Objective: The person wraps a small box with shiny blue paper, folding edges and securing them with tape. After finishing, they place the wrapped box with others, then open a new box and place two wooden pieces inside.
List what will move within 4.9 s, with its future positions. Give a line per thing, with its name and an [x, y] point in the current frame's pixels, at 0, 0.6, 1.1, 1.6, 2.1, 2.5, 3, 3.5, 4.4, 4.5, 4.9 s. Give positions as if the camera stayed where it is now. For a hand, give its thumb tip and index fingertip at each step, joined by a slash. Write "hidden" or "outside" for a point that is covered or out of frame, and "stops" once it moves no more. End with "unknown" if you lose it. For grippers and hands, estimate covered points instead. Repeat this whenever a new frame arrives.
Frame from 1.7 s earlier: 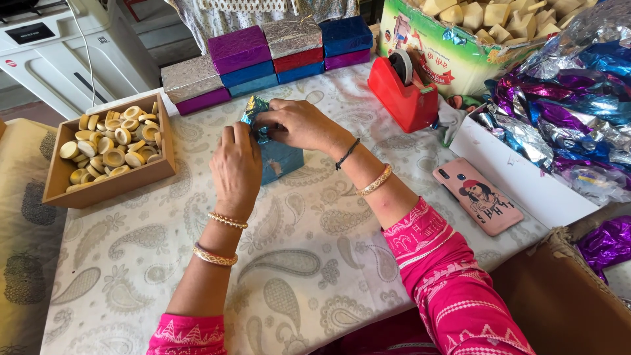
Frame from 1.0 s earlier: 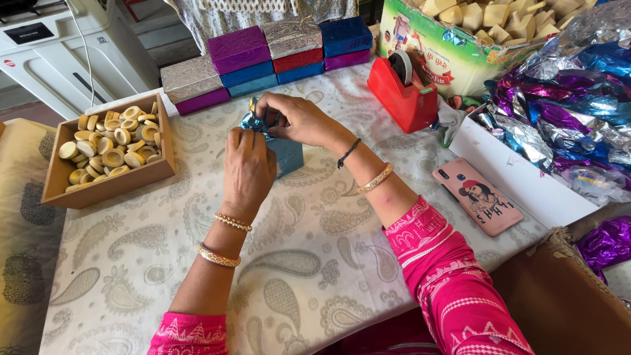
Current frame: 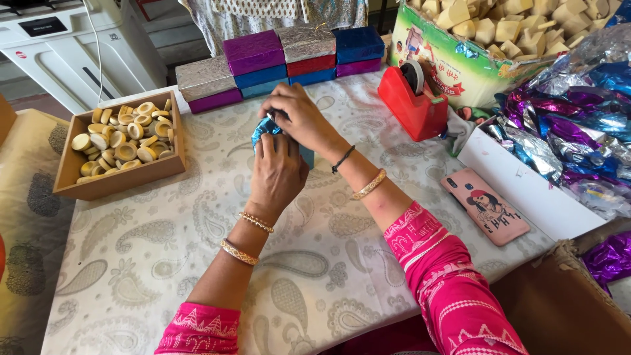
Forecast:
left hand: [300, 162]/[286, 142] [301, 160]/[286, 132] [299, 154]/[285, 131] [249, 130]/[241, 106] [256, 115]/[254, 106] [255, 117]/[257, 112] [267, 119]/[255, 114] [272, 130]/[265, 122] [271, 153]/[271, 142] [265, 148]/[267, 137] [276, 158]/[279, 128]
right hand: [274, 118]/[264, 115] [277, 112]/[269, 109] [288, 108]/[292, 97] [284, 108]/[281, 96] [279, 108]/[273, 97] [282, 108]/[276, 105] [275, 120]/[277, 102] [281, 127]/[281, 119] [300, 143]/[294, 133] stops

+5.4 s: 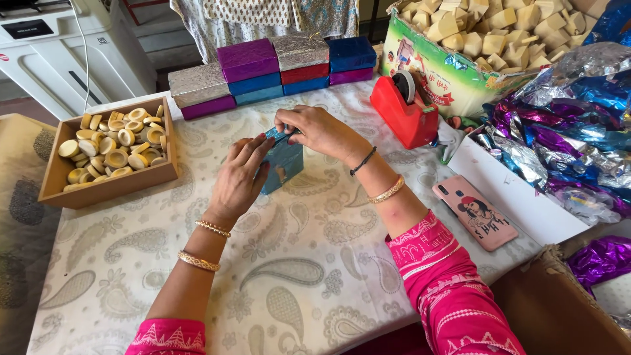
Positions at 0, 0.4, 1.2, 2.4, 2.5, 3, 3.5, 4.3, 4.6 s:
right hand: [287, 143]/[284, 127] [288, 142]/[286, 126] [441, 97]/[442, 98] [438, 113]/[445, 95] [437, 113]/[445, 97] [434, 118]/[447, 104] [349, 125]/[357, 111] [277, 141]/[279, 128] [280, 142]/[282, 132]

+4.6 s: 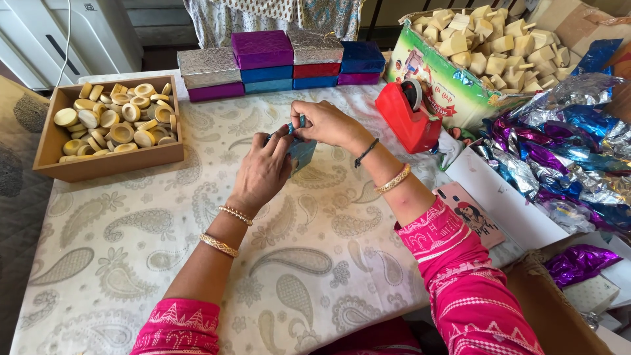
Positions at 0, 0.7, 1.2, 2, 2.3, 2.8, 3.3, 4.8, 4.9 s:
shiny blue foil-wrapped box: [296, 149] [296, 145] [289, 148] [288, 146] [283, 154] [263, 147] [327, 85] [358, 44] [358, 44]
left hand: [288, 160]/[290, 137] [287, 157]/[288, 137] [289, 164]/[269, 136] [254, 137]/[237, 117] [265, 157]/[251, 133] [248, 152]/[228, 136] [260, 153]/[250, 141] [275, 170]/[268, 155] [275, 170]/[268, 155]
right hand: [295, 133]/[298, 123] [303, 140]/[299, 130] [331, 111]/[329, 112] [314, 129]/[303, 124] [318, 122]/[299, 132] [298, 141]/[300, 136] [357, 86]/[364, 80] [378, 37]/[384, 37] [378, 38]/[385, 36]

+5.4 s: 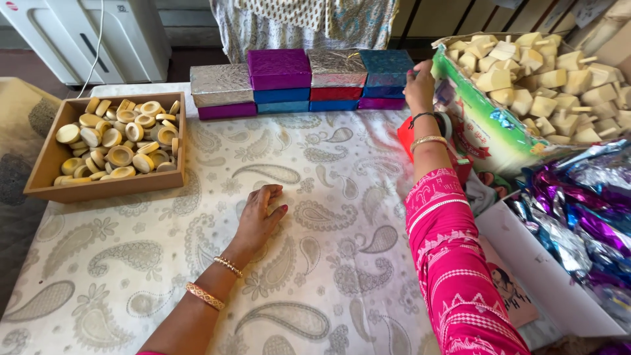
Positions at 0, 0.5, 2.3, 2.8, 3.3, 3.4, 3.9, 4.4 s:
left hand: [285, 209]/[279, 190] [297, 215]/[297, 198] [298, 228]/[300, 206] [297, 227]/[298, 206] [298, 227]/[299, 206] [297, 228]/[299, 207] [302, 226]/[303, 206] [302, 224]/[303, 202]
right hand: [410, 69]/[419, 67] [467, 135]/[469, 133] unknown

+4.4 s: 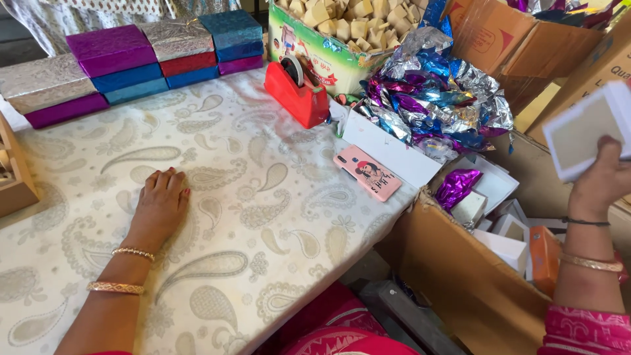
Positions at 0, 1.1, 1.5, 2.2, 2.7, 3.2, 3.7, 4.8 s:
white cardboard box base: [590, 130] [180, 167] [202, 164] [195, 155] [193, 152] [193, 148] [207, 165] [166, 141]
printed yellow and red box lid: hidden [188, 146] [196, 136] [194, 132] [193, 135] [191, 129] [197, 139] [221, 124]
left hand: [188, 191]/[182, 172] [176, 172]/[165, 154] [195, 171]/[181, 151] [192, 167]/[180, 151] [195, 169]/[172, 149] [190, 169]/[176, 150] [198, 171]/[161, 133] [156, 168]/[146, 146]
right hand: [598, 138]/[600, 132] [198, 176]/[200, 154] [208, 153]/[216, 131] [203, 161]/[206, 128] [203, 169]/[201, 136] [208, 155]/[205, 128] [211, 152]/[206, 137] [251, 113]/[235, 119]

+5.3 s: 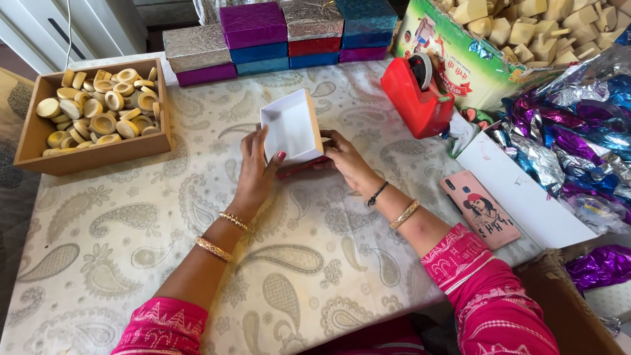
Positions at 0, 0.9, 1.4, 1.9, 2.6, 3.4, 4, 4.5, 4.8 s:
white cardboard box base: [292, 128] [295, 137] [292, 139] stops
wooden spinning top: hidden hidden hidden [521, 30] outside [238, 149] [248, 141] [254, 139] [256, 138]
wooden spinning top: hidden hidden hidden hidden hidden hidden outside [283, 115] [285, 125]
left hand: [284, 153]/[267, 128] [287, 160]/[274, 144] [267, 153]/[260, 142] [267, 152]/[260, 142] [277, 158]/[262, 135] [240, 142]/[239, 140] [260, 148]/[241, 131] [260, 142]/[247, 130] [264, 143]/[251, 130]
right hand: [322, 144]/[315, 133] [421, 37]/[420, 39] [514, 21]/[518, 15] [501, 41]/[522, 19] outside [428, 8]/outside outside [284, 127]/[283, 102] [288, 138]/[288, 114]

